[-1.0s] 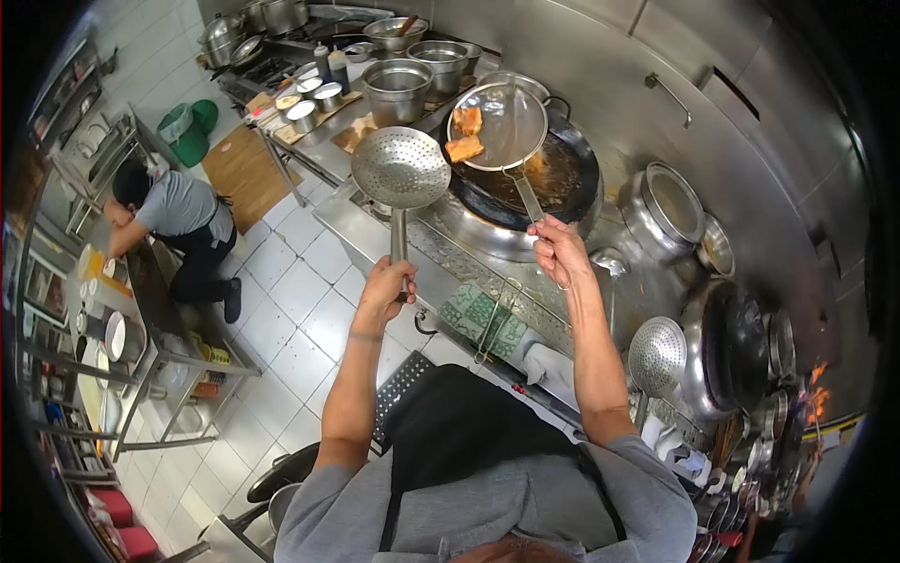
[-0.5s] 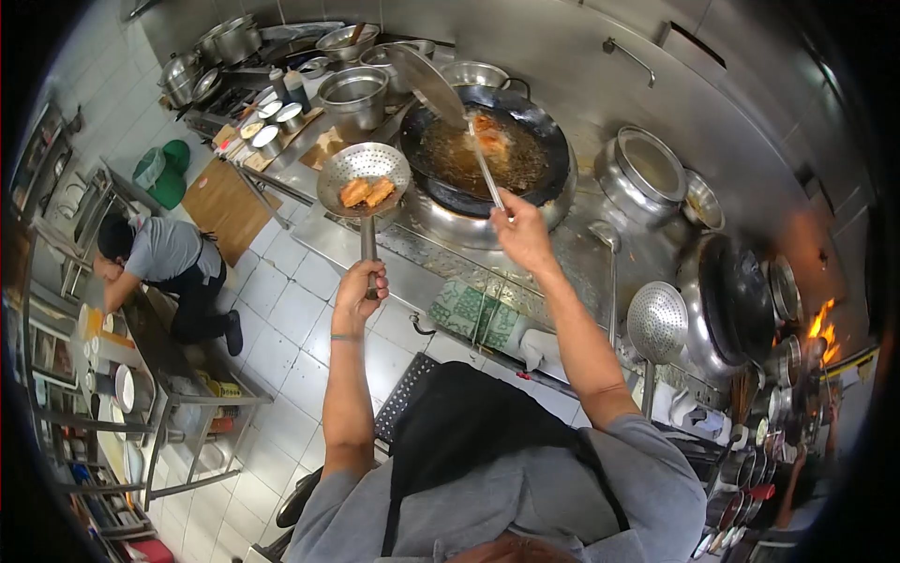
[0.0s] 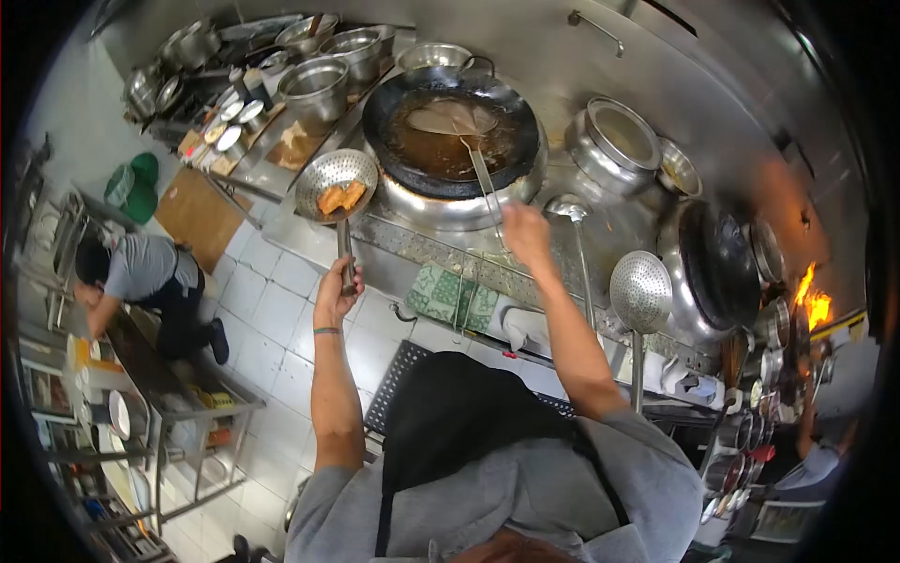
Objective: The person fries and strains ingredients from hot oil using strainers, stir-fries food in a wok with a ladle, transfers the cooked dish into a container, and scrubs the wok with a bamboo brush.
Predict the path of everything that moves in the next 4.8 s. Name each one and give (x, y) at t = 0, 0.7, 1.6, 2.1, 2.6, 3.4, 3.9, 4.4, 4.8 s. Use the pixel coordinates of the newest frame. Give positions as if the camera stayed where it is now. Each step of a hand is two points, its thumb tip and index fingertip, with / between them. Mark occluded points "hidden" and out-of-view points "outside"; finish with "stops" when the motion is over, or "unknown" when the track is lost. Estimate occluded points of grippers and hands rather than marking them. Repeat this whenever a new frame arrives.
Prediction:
steel ladle with wooden handle: (568, 208) (540, 134) (281, 243) (301, 405) outside hidden hidden outside (438, 522)
golden fried food pieces: (340, 197) (331, 201) (301, 226) (305, 399) (389, 554) outside outside stops
left hand: (345, 257)/(353, 261) (342, 263)/(352, 268) (338, 270)/(350, 267) (575, 497)/(568, 455) (607, 542)/(597, 517) outside outside outside outside
right hand: (507, 214)/(512, 202) (580, 282)/(584, 265) (384, 257)/(378, 262) (428, 348)/(426, 353) (484, 475)/(478, 470) outside outside outside (548, 473)/(538, 459)

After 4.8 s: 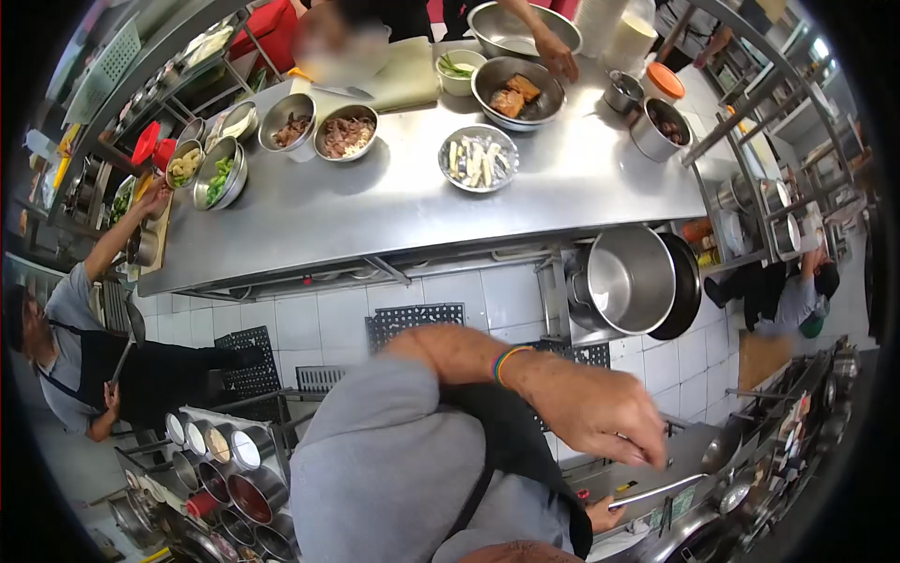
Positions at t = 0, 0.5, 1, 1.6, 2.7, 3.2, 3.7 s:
steel ladle with wooden handle: (721, 449) (724, 547) outside outside outside outside hidden
right hand: (613, 497)/(621, 497) (624, 538)/(628, 543) outside outside (613, 558)/outside (531, 537)/(529, 542) (363, 487)/(358, 488)

